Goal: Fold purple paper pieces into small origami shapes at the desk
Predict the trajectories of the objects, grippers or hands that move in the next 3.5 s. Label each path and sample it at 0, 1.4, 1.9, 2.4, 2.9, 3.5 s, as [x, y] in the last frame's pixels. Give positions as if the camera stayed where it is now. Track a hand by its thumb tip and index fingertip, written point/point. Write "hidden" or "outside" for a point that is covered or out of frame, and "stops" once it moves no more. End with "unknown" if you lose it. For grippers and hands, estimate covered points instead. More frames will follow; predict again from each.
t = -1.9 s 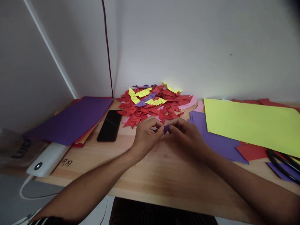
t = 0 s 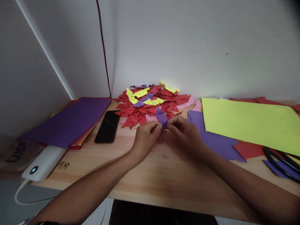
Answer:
left hand: [163, 126]/[165, 131] [164, 131]/[159, 136] [163, 133]/[161, 138] [163, 128]/[163, 133] [163, 130]/[166, 134] [167, 133]/[165, 137]
right hand: [168, 126]/[169, 127] [166, 127]/[168, 133] [165, 129]/[167, 135] [169, 129]/[165, 126] [169, 127]/[169, 129] [168, 127]/[169, 130]

